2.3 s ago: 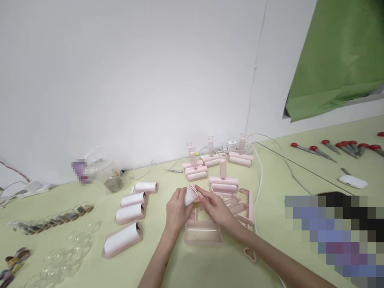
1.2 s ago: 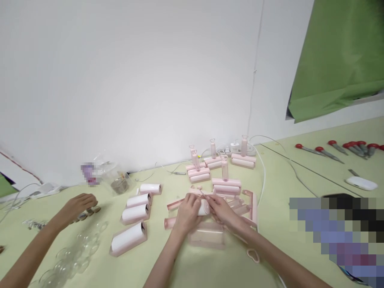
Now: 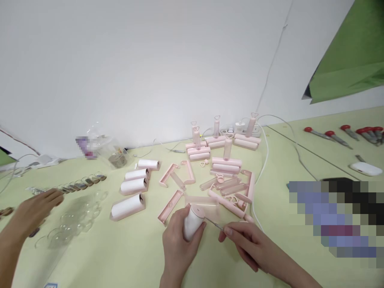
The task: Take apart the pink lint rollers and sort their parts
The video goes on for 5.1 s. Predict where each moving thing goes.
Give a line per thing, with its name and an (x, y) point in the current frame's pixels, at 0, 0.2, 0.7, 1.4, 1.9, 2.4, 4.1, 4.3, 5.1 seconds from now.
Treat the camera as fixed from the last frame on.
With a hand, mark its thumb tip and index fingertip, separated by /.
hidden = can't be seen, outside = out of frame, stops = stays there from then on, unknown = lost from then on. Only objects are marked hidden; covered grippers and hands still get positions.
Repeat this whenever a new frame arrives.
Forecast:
thin metal pry tool: (216, 226) (216, 229) (220, 217) (248, 186) (278, 153) (278, 183) hidden (229, 204) (232, 159)
white lint roll: (193, 223) (193, 224) (194, 226) (196, 199) (206, 205) (210, 205) (123, 232) stops
translucent pink roller cover: (205, 207) (205, 207) (205, 207) (205, 207) (208, 219) (211, 216) (127, 238) stops
white lint roll: (226, 169) (226, 169) (226, 169) (226, 169) (226, 169) (226, 169) (207, 213) (202, 243) (200, 237)
pink roller frame: (226, 162) (226, 162) (226, 162) (226, 162) (226, 162) (226, 162) (213, 212) (209, 217) (196, 232)
translucent pink roller cover: (226, 172) (226, 172) (226, 172) (226, 172) (226, 172) (226, 172) (207, 219) (205, 225) (198, 248)
translucent pink roller handle: (227, 150) (227, 150) (227, 150) (227, 150) (227, 150) (227, 150) (220, 189) (211, 218) (212, 234)
pink cap with heart loop: (229, 138) (229, 138) (229, 138) (229, 138) (229, 138) (229, 138) (220, 176) (213, 203) (240, 184)
left hand: (198, 223)/(191, 210) (199, 225)/(191, 211) (199, 227)/(191, 210) (210, 203)/(203, 182) (211, 212)/(213, 193) (216, 216)/(216, 191) (223, 186)/(227, 183) (218, 212)/(221, 213) (218, 226)/(217, 227)
right hand: (224, 229)/(220, 246) (223, 230)/(221, 249) (226, 220)/(222, 235) (203, 193)/(206, 199) (281, 143)/(269, 156) (275, 178)/(266, 189) unknown

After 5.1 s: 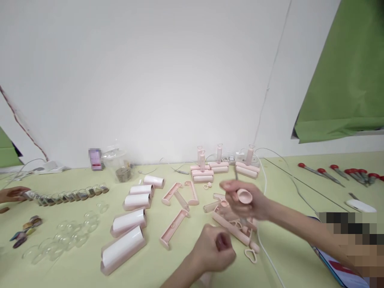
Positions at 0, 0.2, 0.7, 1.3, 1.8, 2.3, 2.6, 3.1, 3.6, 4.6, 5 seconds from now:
thin metal pry tool: (236, 176) (219, 180) (227, 194) (247, 181) (246, 207) (229, 183) (223, 181) (212, 217) (214, 203) (229, 232) (232, 248)
white lint roll: (205, 258) (204, 256) (211, 245) (198, 190) (201, 223) (187, 218) (183, 214) (186, 210) (197, 205) (195, 222) (200, 239)
pink roller frame: (202, 249) (198, 254) (206, 237) (206, 199) (211, 225) (196, 221) (193, 218) (192, 204) (201, 196) (196, 193) (196, 193)
translucent pink roller cover: (207, 258) (204, 264) (212, 248) (208, 218) stops
translucent pink roller handle: (221, 242) (207, 221) (208, 223) (228, 185) (229, 212) (228, 182) (225, 193) stops
round pink roll end plug: hidden hidden hidden hidden hidden hidden hidden hidden (196, 200) (198, 214) (203, 231)
left hand: (224, 246)/(223, 245) (215, 231)/(217, 224) (205, 258)/(199, 227) (194, 223)/(185, 202) (208, 209)/(205, 210) (196, 206)/(190, 205) (191, 203)/(185, 202) (195, 211)/(189, 207) (205, 206)/(197, 203) (205, 222)/(196, 215) (211, 240)/(203, 230)
right hand: (221, 181)/(230, 196) (215, 180)/(222, 185) (225, 209)/(232, 203) (230, 182)/(231, 180) (224, 202)/(227, 214) (232, 186)/(228, 184) (222, 184)/(221, 188) (208, 215)/(212, 230) (212, 209)/(204, 193) (227, 233)/(215, 226) (229, 247)/(215, 237)

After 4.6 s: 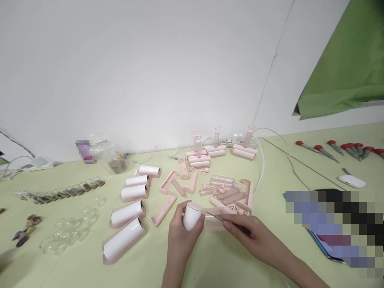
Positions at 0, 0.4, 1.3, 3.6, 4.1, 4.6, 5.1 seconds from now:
thin metal pry tool: (227, 222) (230, 237) (249, 218) hidden (208, 144) (252, 220) (242, 210)
white lint roll: (192, 217) (197, 232) (207, 227) (153, 184) (153, 190) stops
white lint roll: (200, 164) (200, 164) (200, 164) (200, 164) (201, 160) (198, 240) (191, 245)
pink roller frame: (199, 158) (199, 158) (199, 158) (199, 158) (198, 155) (204, 237) (196, 243)
translucent pink roller cover: hidden hidden hidden (200, 167) (202, 162) (198, 245) (190, 252)
translucent pink roller handle: (199, 148) (199, 148) (199, 148) (199, 148) (206, 145) (214, 213) (206, 213)
pink cap with heart loop: hidden hidden hidden (198, 140) (207, 138) (217, 199) (213, 202)
round pink roll end plug: (195, 206) (201, 221) (217, 218) hidden hidden hidden hidden
left hand: (202, 214)/(193, 205) (208, 230)/(200, 219) (212, 231)/(208, 217) (163, 181)/(154, 176) (198, 198)/(196, 177) (214, 220)/(219, 218) (212, 220)/(201, 222)
right hand: (224, 224)/(212, 216) (226, 237)/(212, 227) (243, 217)/(236, 218) unknown

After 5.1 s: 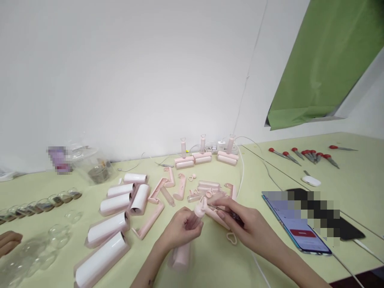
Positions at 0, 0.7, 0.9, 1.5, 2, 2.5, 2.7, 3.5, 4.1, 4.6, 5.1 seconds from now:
thin metal pry tool: (227, 212) (217, 197) (214, 190) (207, 196) (231, 190) (225, 183) (224, 182) (199, 205) (204, 196) (218, 176) (203, 211)
white lint roll: (179, 258) (190, 254) (202, 233) (200, 220) (189, 202) (188, 231) (186, 223) (172, 202) (181, 192) (191, 183) (174, 208)
pink roller frame: (184, 254) (195, 253) (203, 224) (197, 211) (199, 205) (203, 232) (197, 225) (178, 189) (187, 180) (207, 176) (206, 176)
translucent pink roller cover: (178, 265) (197, 243) (202, 238) (200, 225) (200, 219) (200, 211) stops
translucent pink roller handle: (194, 220) (200, 221) (192, 208) (199, 200) (218, 194) (231, 213) (226, 186) hidden hidden hidden hidden
pink cap with heart loop: (200, 208) (208, 196) (209, 194) hidden hidden hidden hidden hidden hidden hidden hidden
round pink roll end plug: hidden hidden hidden hidden hidden hidden hidden hidden hidden (195, 175) (178, 198)
left hand: (200, 226)/(189, 230) (201, 230)/(195, 232) (196, 215)/(197, 211) (195, 226)/(187, 195) (176, 196)/(186, 193) (201, 230)/(198, 215) (193, 213)/(195, 211) (178, 201)/(174, 188) (187, 191)/(180, 188) (198, 183)/(190, 174) (179, 207)/(172, 195)
right hand: (220, 218)/(212, 205) (207, 199)/(217, 210) (214, 195)/(211, 189) (202, 207)/(201, 196) (216, 193)/(215, 188) (215, 196)/(217, 206) (214, 186)/(216, 187) (198, 206)/(191, 207) (200, 195)/(190, 182) (216, 178)/(209, 173) (202, 209)/(192, 208)

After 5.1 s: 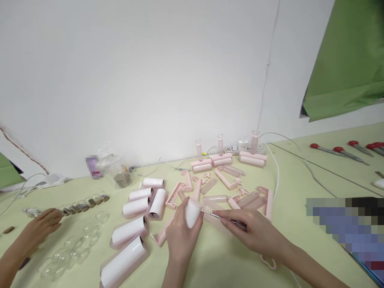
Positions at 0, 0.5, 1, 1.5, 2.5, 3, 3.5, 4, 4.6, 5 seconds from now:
thin metal pry tool: (225, 219) (226, 219) (228, 218) (233, 219) (231, 219) (231, 218) (231, 219) (231, 219) (229, 219) (232, 206)
white lint roll: (192, 214) (192, 215) (198, 219) (203, 220) stops
round pink roll end plug: (195, 203) (195, 204) (202, 208) (207, 211) (206, 210) (206, 209) (206, 210) (206, 209) (206, 211) (211, 206)
left hand: (197, 213)/(189, 199) (197, 215)/(190, 200) (203, 219)/(195, 204) (209, 223)/(202, 206) (206, 222)/(199, 205) (206, 221)/(198, 204) stops
right hand: (223, 218)/(212, 215) (223, 218)/(213, 214) (226, 218)/(215, 214) (232, 216)/(221, 215) (232, 218)/(219, 215) (232, 218)/(219, 214) (232, 219)/(218, 214) (232, 220)/(218, 215) (233, 218)/(219, 217) (235, 207)/(226, 208)

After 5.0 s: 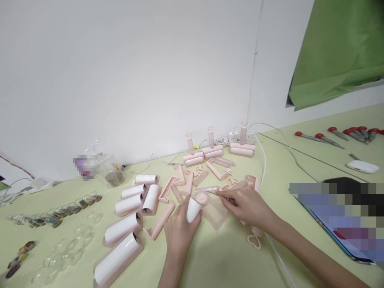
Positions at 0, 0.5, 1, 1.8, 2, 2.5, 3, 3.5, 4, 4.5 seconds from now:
thin metal pry tool: (221, 196) (243, 176) (236, 187) (247, 183) (244, 183) (244, 183) (203, 145) (196, 142) (231, 192) (231, 218)
white lint roll: (193, 210) (210, 202) (219, 201) (211, 212) (211, 214) (211, 222) (175, 220) (162, 219) stops
translucent pink roller cover: (213, 213) (213, 213) (213, 213) (213, 213) (217, 229) (215, 239) (179, 226) (173, 227) (167, 227) (167, 227)
pink lint roller with heart loop: (193, 158) (193, 158) (193, 158) (193, 158) (193, 158) (193, 158) (193, 158) (190, 153) (209, 231) (214, 243)
left hand: (195, 211)/(189, 196) (218, 209)/(212, 192) (230, 208)/(219, 187) (202, 194)/(197, 193) (202, 194)/(197, 193) (211, 201)/(200, 196) (173, 227)/(183, 205) (182, 205)/(173, 181) (214, 216)/(212, 230) (215, 242)/(213, 245)
right hand: (223, 197)/(216, 199) (240, 177)/(242, 176) (233, 188)/(230, 194) (241, 178)/(236, 184) (240, 179)/(235, 184) (239, 179)/(234, 185) (197, 150)/(198, 147) (190, 146)/(191, 144) (224, 198)/(218, 199) (223, 214)/(227, 217)

